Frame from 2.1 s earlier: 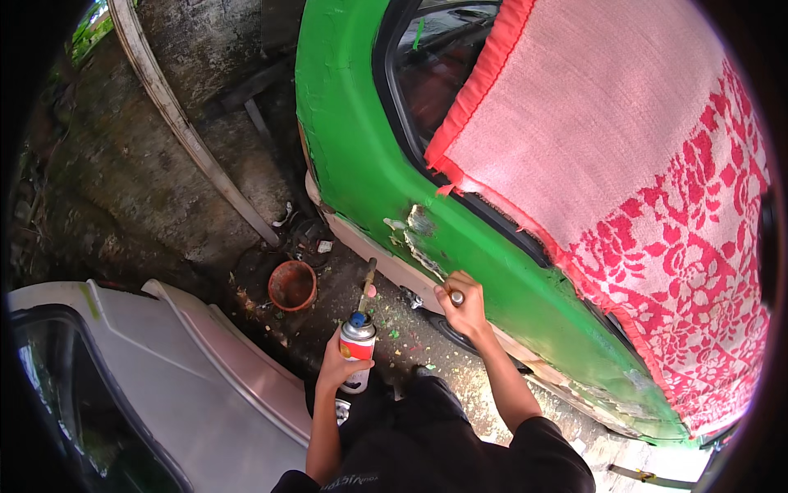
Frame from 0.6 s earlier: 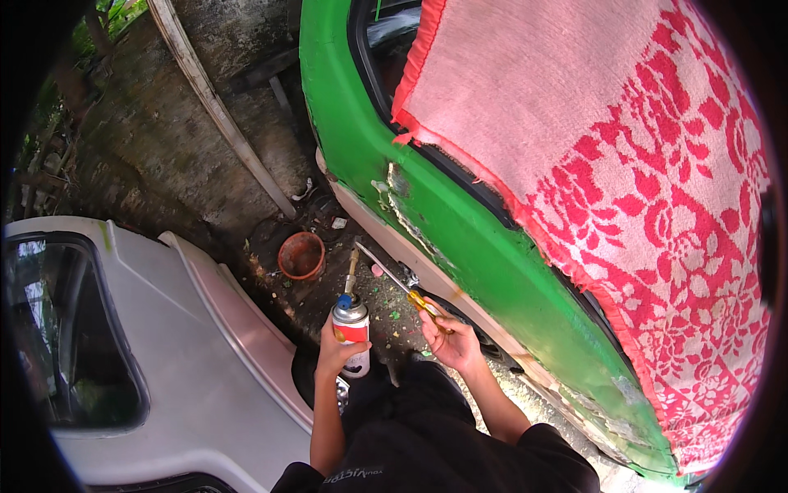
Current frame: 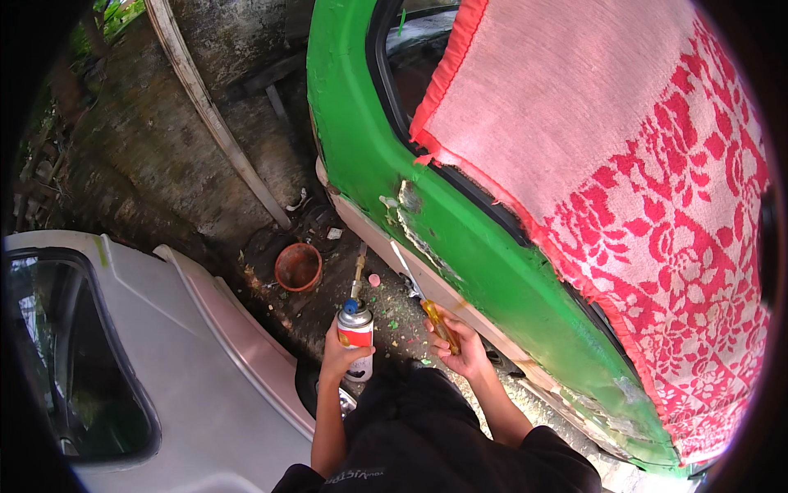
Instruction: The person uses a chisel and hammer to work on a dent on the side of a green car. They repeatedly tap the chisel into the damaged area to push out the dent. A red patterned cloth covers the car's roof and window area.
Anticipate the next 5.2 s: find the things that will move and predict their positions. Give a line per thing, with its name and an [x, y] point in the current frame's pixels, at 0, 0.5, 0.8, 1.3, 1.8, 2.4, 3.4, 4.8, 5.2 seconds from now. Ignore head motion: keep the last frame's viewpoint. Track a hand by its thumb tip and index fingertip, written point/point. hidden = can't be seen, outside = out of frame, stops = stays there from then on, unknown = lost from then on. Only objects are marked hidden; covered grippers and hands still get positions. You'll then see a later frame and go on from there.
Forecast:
yellow-handled screwdriver (chisel): [422, 298] [430, 279] [427, 273] [425, 270] [431, 278] [430, 279] [439, 273] stops
right hand: [448, 319]/[429, 303] [427, 302]/[432, 283] [427, 295]/[428, 282] [433, 286]/[429, 270] [441, 293]/[435, 280] [434, 292]/[430, 279] [449, 297]/[449, 276] [452, 282]/[444, 274] [450, 288]/[441, 280]

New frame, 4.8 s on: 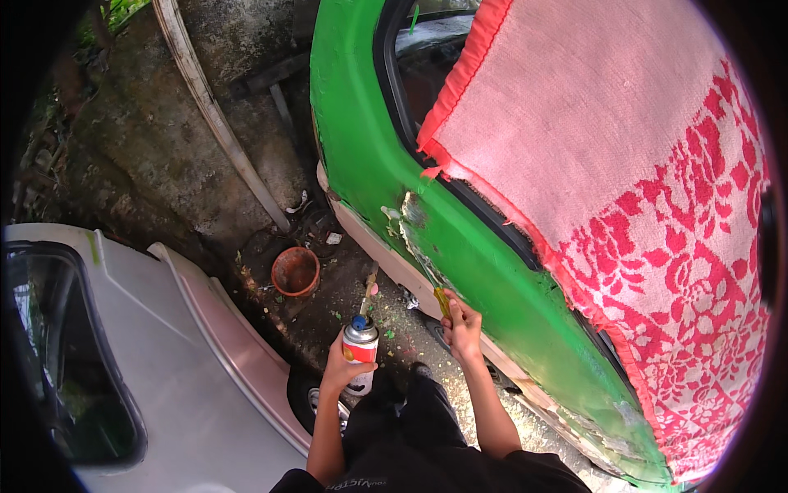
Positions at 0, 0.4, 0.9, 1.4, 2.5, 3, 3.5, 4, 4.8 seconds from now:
gas canister with torch nozzle: [361, 341] [359, 346] [358, 344] [356, 343] [349, 340] [346, 338] [341, 338] [337, 339] [334, 340]
yellow-handled screwdriver (chisel): [436, 286] [433, 290] [439, 287] [432, 273] [440, 277] [443, 274] [427, 264] [422, 278] [426, 277]
left hand: [377, 367]/[364, 334] [376, 370]/[363, 340] [374, 369]/[362, 338] [373, 369]/[359, 336] [367, 365]/[354, 334] [362, 362]/[350, 332] [358, 360]/[346, 331] [355, 364]/[342, 333] [350, 363]/[338, 333]
right hand: [452, 300]/[445, 291] [450, 307]/[442, 298] [451, 302]/[444, 292] [449, 283]/[443, 273] [454, 294]/[450, 278] [458, 293]/[452, 276] [439, 282]/[435, 266] [432, 287]/[428, 274] [436, 290]/[432, 277]

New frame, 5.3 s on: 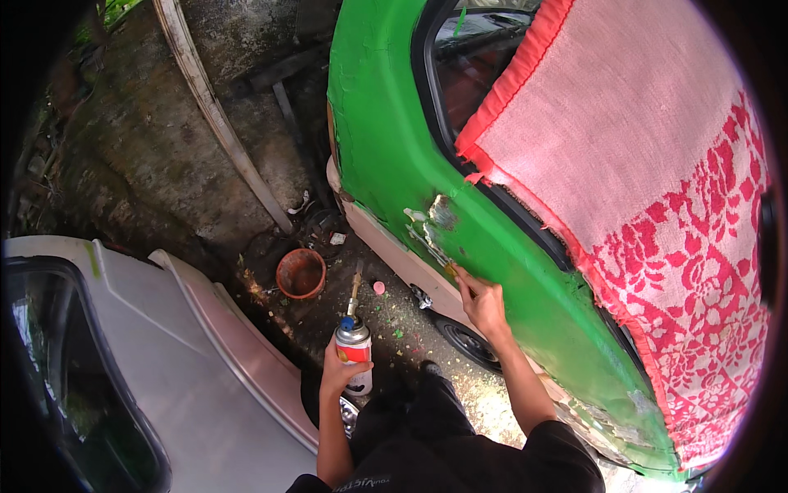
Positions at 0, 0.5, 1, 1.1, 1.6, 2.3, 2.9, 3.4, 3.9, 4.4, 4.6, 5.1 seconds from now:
gas canister with torch nozzle: [352, 341] [355, 338] [358, 342] [358, 342] [358, 345] [365, 347] [361, 345] [369, 344] [377, 349] [369, 352] [370, 353] [376, 349]
yellow-handled screwdriver (chisel): [448, 264] [446, 264] [466, 279] [464, 278] [468, 273] [468, 273] [458, 273] [474, 291] [474, 297] [469, 284] [479, 294] [477, 298]
left hand: [373, 367]/[358, 338] [376, 362]/[362, 332] [376, 366]/[362, 334] [377, 366]/[363, 334] [379, 370]/[365, 338] [382, 372]/[370, 339] [382, 371]/[368, 339] [385, 370]/[375, 338] [394, 374]/[383, 341] [388, 378]/[376, 345] [388, 378]/[376, 346] [393, 374]/[382, 342]
right hand: [460, 283]/[457, 269] [459, 283]/[455, 271] [478, 299]/[478, 285] [476, 299]/[474, 285] [477, 294]/[477, 279] [478, 293]/[480, 281] [474, 288]/[478, 282] [489, 307]/[492, 302] [493, 311]/[479, 318] [489, 305]/[478, 313] [493, 308]/[481, 314] [494, 312]/[481, 319]

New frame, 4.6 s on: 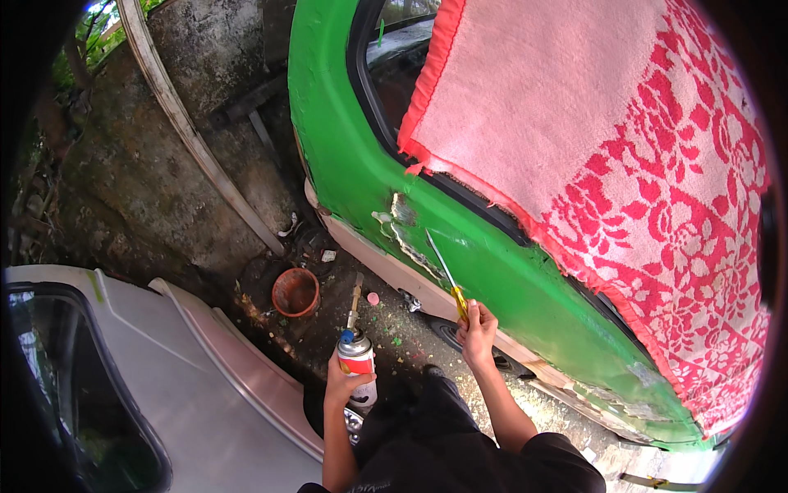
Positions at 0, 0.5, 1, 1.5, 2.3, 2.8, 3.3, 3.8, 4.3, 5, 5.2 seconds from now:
gas canister with torch nozzle: [356, 354] [361, 349] [358, 353] [362, 352] [362, 355] [347, 376] [410, 471] outside outside outside outside
yellow-handled screwdriver (chisel): [454, 286] [452, 290] [440, 278] [457, 297] [452, 298] [436, 309] [451, 365] [502, 427] [551, 464] outside outside
left hand: [376, 377]/[362, 347] [380, 373]/[366, 342] [376, 377]/[362, 347] [381, 377]/[367, 345] [380, 379]/[367, 347] [373, 397]/[350, 368] [440, 469]/[407, 460] outside outside outside outside
right hand: [470, 298]/[459, 305] [471, 301]/[460, 310] [463, 297]/[450, 302] [474, 312]/[464, 317] [471, 314]/[453, 317] [451, 327]/[441, 330] [471, 375]/[463, 378] [518, 430]/[512, 434] [564, 462]/[557, 466] outside outside

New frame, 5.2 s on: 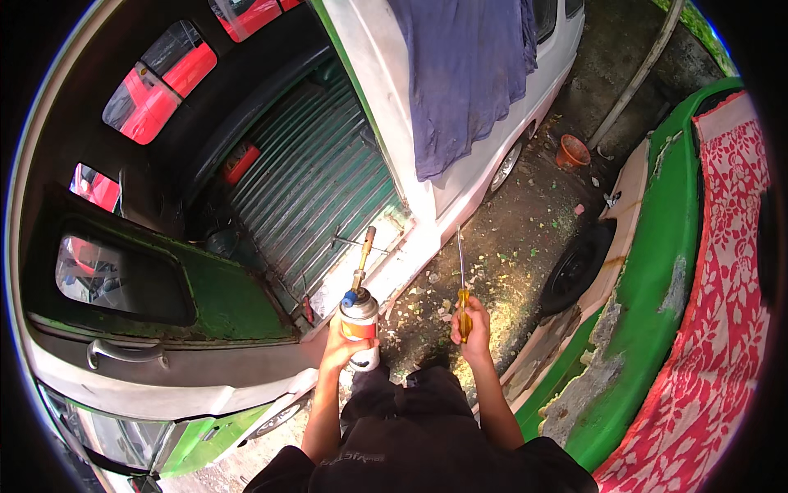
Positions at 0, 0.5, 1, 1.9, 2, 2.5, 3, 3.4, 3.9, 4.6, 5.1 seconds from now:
gas canister with torch nozzle: [358, 317] [292, 283] [303, 265] [324, 261] stops
yellow-handled screwdriver (chisel): [463, 287] [366, 274] [336, 262] [353, 263] [353, 266] [374, 255] [398, 253] [399, 253] [442, 302] [570, 282] [585, 214]
metal hammer with black grip: [356, 243] [356, 243] [356, 243] [356, 243] [356, 243] [356, 243] [359, 250] [352, 259] [385, 286] [526, 238] [576, 201]
left hand: [374, 341]/[368, 314] [310, 305]/[303, 283] [321, 273]/[302, 264] [336, 267]/[315, 269] [334, 267]/[314, 269] [351, 257]/[349, 258] [361, 250]/[358, 257] [356, 258]/[356, 259] [383, 292]/[381, 298] [516, 253]/[517, 251] [583, 214]/[579, 218]
right hand: [468, 308]/[459, 305] [369, 290]/[365, 290] [340, 271]/[338, 272] [355, 274]/[354, 274] [355, 276]/[354, 275] [376, 265]/[376, 264] [398, 263]/[397, 261] [399, 264]/[399, 263] [438, 319]/[438, 316] [558, 303]/[564, 293] [577, 237]/[586, 234]

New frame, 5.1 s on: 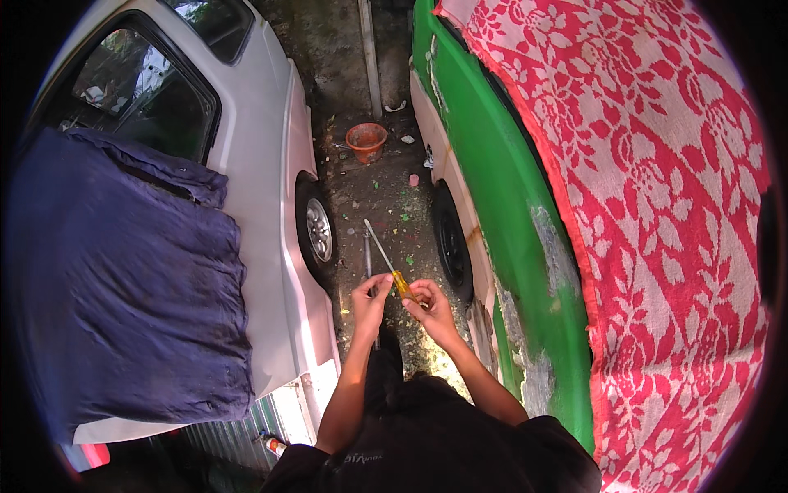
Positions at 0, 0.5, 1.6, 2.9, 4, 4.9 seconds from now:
yellow-handled screwdriver (chisel): [393, 270] [366, 189] [357, 122] [393, 86] [413, 79] [425, 72]
metal hammer with black grip: [369, 279] [351, 165] [371, 105] [423, 107] [428, 78] [417, 62]
left hand: [390, 277]/[392, 278] [366, 181]/[373, 195] [355, 114]/[354, 134] [394, 99]/[399, 88] [410, 88]/[418, 77] [418, 80]/[429, 70]
right hand: [404, 303]/[411, 287] [388, 209]/[382, 206] [372, 119]/[371, 121] [430, 126]/[424, 133] [439, 102]/[432, 107] [420, 91]/[422, 89]

